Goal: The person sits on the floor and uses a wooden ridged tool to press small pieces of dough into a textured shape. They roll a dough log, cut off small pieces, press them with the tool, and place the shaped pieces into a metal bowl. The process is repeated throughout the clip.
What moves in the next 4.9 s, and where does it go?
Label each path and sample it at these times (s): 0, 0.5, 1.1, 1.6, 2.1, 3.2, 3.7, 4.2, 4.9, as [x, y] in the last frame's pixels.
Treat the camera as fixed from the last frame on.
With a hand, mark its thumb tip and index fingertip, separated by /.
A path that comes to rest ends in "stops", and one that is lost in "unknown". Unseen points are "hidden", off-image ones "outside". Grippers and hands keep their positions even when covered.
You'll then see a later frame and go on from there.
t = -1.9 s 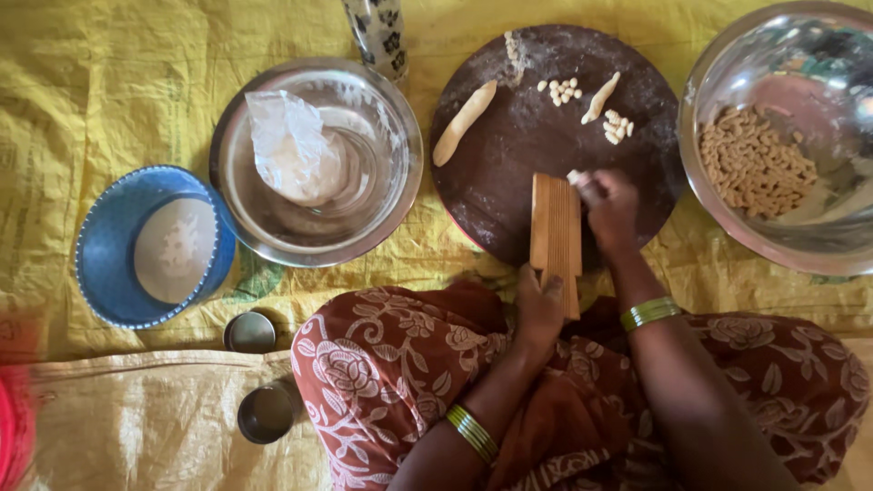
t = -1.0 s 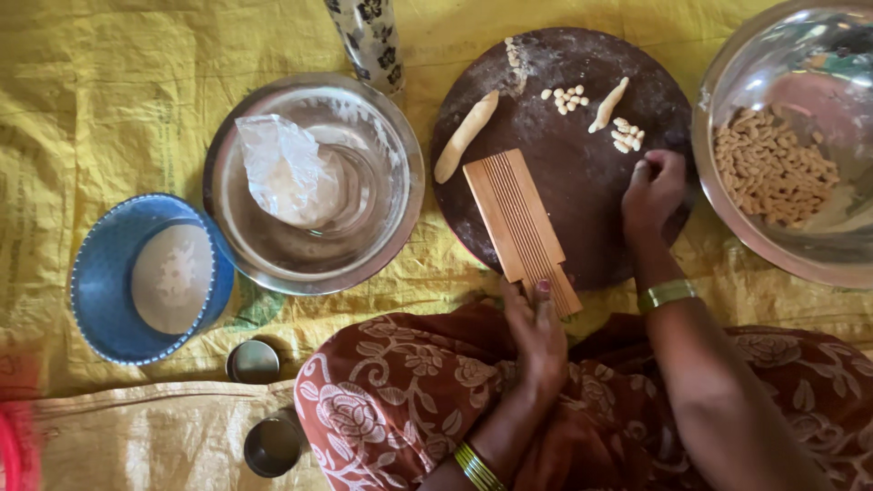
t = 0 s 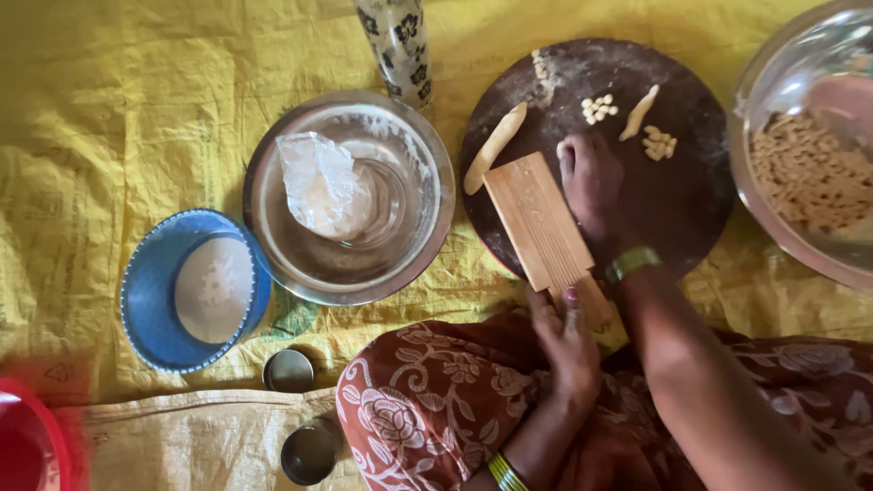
ridged wooden paddle: [542, 232] [587, 270] [598, 282] [595, 282] [598, 275] [597, 273] [596, 267] [567, 251] [549, 239]
small dough piece: hidden [627, 217] [609, 261] [601, 247] [602, 221] [674, 171] [663, 160] hidden hidden
left hand: [570, 291]/[543, 274] [591, 303]/[587, 293] [597, 312]/[597, 301] [598, 314]/[599, 305] [599, 312]/[592, 303] [599, 314]/[588, 296] [602, 309]/[593, 291] [586, 300]/[567, 278] [573, 294]/[535, 287]
right hand: [563, 150]/[565, 147] [632, 218]/[635, 209] [607, 262]/[605, 255] [603, 247]/[604, 220] [607, 221]/[608, 210] [672, 170]/[676, 166] [663, 167]/[674, 163] [594, 169]/[594, 150] [562, 162]/[565, 139]

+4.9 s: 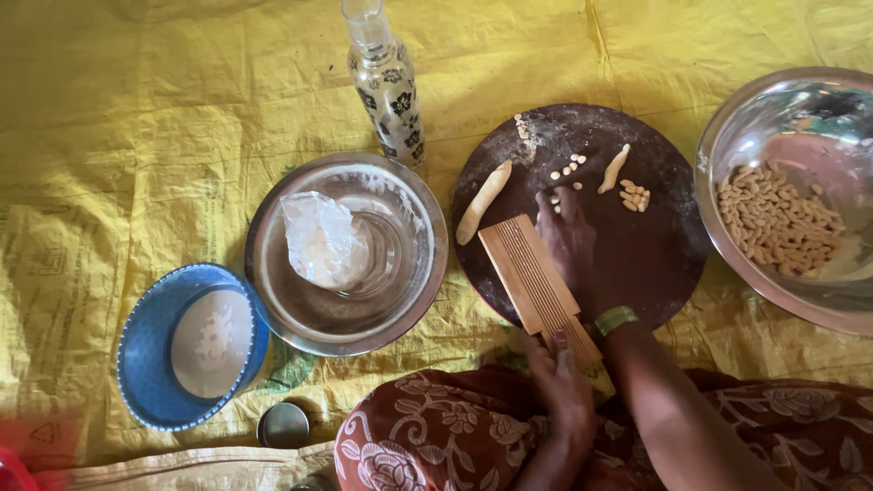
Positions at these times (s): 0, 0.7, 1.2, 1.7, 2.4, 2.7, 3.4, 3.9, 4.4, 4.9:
ridged wooden paddle: [533, 284] [544, 287] [566, 313] [585, 321] [584, 324] [587, 323] [586, 324] [587, 317] [568, 304] [552, 297]
small dough piece: hidden [563, 232] [579, 259] [596, 290] [587, 289] [588, 279] [590, 267] [654, 204] [648, 201] hidden
small dough piece: [577, 185] [577, 185] [577, 185] [577, 185] [577, 185] [577, 185] [577, 185] [577, 185] [577, 185] [597, 221]
left hand: [559, 336]/[523, 330] [566, 342]/[542, 318] [576, 349]/[569, 334] [587, 354]/[585, 343] [584, 357]/[582, 345] [586, 365]/[582, 346] [590, 358]/[583, 344] [588, 357]/[584, 347] [577, 345]/[571, 332] [568, 345]/[555, 327]
right hand: [541, 211]/[542, 191] [571, 242]/[572, 233] [584, 264]/[578, 244] [597, 293]/[598, 286] [585, 293]/[591, 261] [587, 274]/[593, 262] [591, 270]/[599, 264] [664, 204]/[661, 205] [653, 220]/[661, 208] [581, 220]/[565, 186]

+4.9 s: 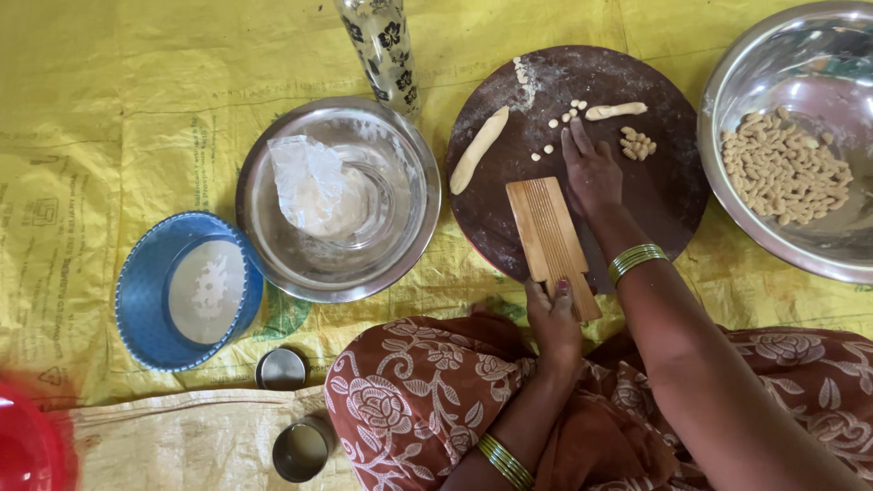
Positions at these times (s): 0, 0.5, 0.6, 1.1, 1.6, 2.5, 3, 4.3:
ridged wooden paddle: [550, 239] [591, 259] [589, 264] [587, 266] [586, 264] [588, 264] [581, 261] [576, 262]
small dough piece: [597, 168] [617, 202] [606, 218] [591, 240] [591, 223] [660, 163] [649, 153] hidden
small dough piece: [548, 149] [548, 149] [548, 149] [548, 149] [548, 149] [548, 149] [548, 149] [585, 242]
left hand: [564, 284]/[552, 269] [591, 291]/[588, 281] [590, 292]/[587, 285] [584, 297]/[568, 285] [586, 298]/[581, 287] [586, 304]/[579, 292] [580, 301]/[548, 289] [580, 297]/[578, 291]
right hand: [583, 166]/[568, 131] [621, 204]/[622, 196] [611, 216]/[610, 208] [588, 241]/[599, 230] [585, 214]/[595, 203] [660, 160]/[660, 157] [650, 159]/[654, 154] [583, 246]/[582, 237]

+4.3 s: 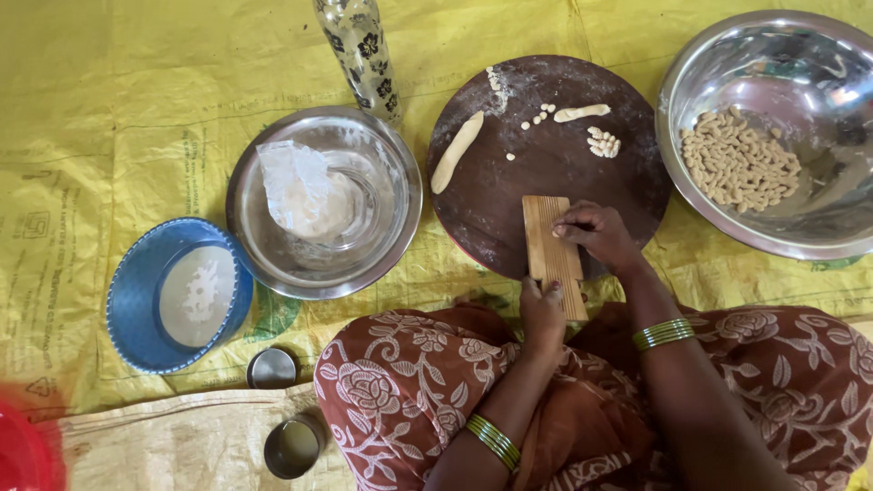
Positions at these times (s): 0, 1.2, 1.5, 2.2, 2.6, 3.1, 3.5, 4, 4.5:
ridged wooden paddle: [552, 251] [555, 259] [555, 254] [533, 234] [522, 225] [510, 226] [525, 233] [555, 256] [556, 256]
small dough piece: [559, 230] [551, 221] [562, 200] [630, 152] hidden hidden hidden hidden hidden
small dough piece: [510, 157] [510, 157] [510, 157] [510, 157] [510, 157] [510, 157] [538, 185] [570, 219] [555, 232]
left hand: [557, 283]/[555, 278] [560, 292]/[554, 284] [560, 292]/[534, 278] [549, 279]/[534, 267] [547, 282]/[513, 272] [543, 287]/[503, 274] [545, 278]/[526, 263] [558, 287]/[556, 279] [558, 291]/[549, 279]
right hand: [558, 236]/[557, 228] [559, 207]/[559, 200] [561, 200]/[567, 193] [636, 146]/[638, 141] [566, 162]/[570, 137] [536, 148]/[535, 130] [541, 204]/[541, 182] [574, 219]/[575, 212] [556, 234]/[564, 223]

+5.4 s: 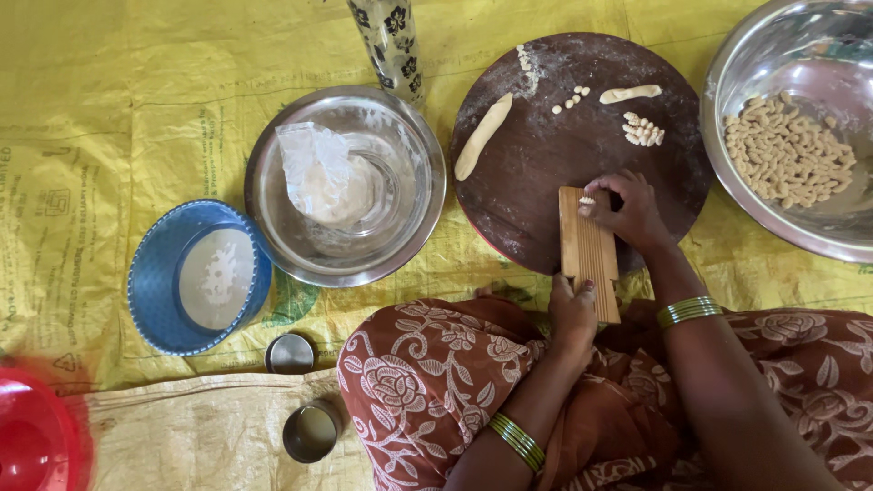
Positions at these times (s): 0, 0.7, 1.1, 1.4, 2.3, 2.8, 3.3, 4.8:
ridged wooden paddle: [588, 247] [590, 249] [565, 233] [562, 231] [586, 248] [586, 250] [587, 251] [595, 243]
small dough piece: [587, 202] [662, 143] [668, 158] [668, 158] [668, 158] [668, 158] [668, 158] hidden
small dough piece: [557, 109] [557, 109] [557, 109] [565, 139] [591, 223] [583, 218] [587, 205] [664, 145]
left hand: [588, 283]/[574, 273] [591, 286]/[568, 270] [577, 274]/[547, 266] [578, 276]/[569, 263] [586, 285]/[579, 275] [591, 283]/[583, 273] [592, 288]/[583, 277] [596, 282]/[565, 272]
right hand: [586, 208]/[596, 196] [666, 138]/[676, 138] [601, 159]/[604, 149] [571, 138]/[561, 113] [590, 225]/[593, 217] [585, 220]/[595, 208] [583, 189]/[600, 183] [667, 164]/[677, 157]

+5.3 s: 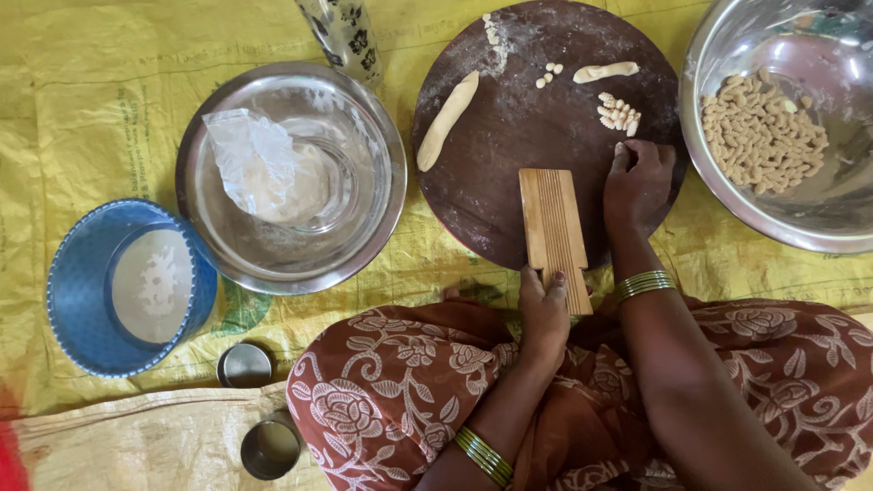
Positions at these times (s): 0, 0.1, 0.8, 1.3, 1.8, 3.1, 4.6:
ridged wooden paddle: [554, 232] [555, 231] [527, 216] [530, 220] [554, 246] [558, 243] [549, 231]
small dough piece: hidden hidden [549, 83] [555, 152] [561, 219] [557, 195] [630, 135]
left hand: [558, 278]/[556, 272] [561, 277]/[556, 270] [546, 268]/[520, 250] [543, 264]/[534, 250] [552, 287]/[552, 274] [558, 286]/[532, 272] [557, 276]/[549, 268]
right hand: [620, 148]/[630, 146] [626, 143]/[635, 140] [559, 125]/[552, 92] [562, 160]/[558, 147] [560, 218]/[563, 209] [560, 200]/[573, 186] [624, 147]/[634, 148]

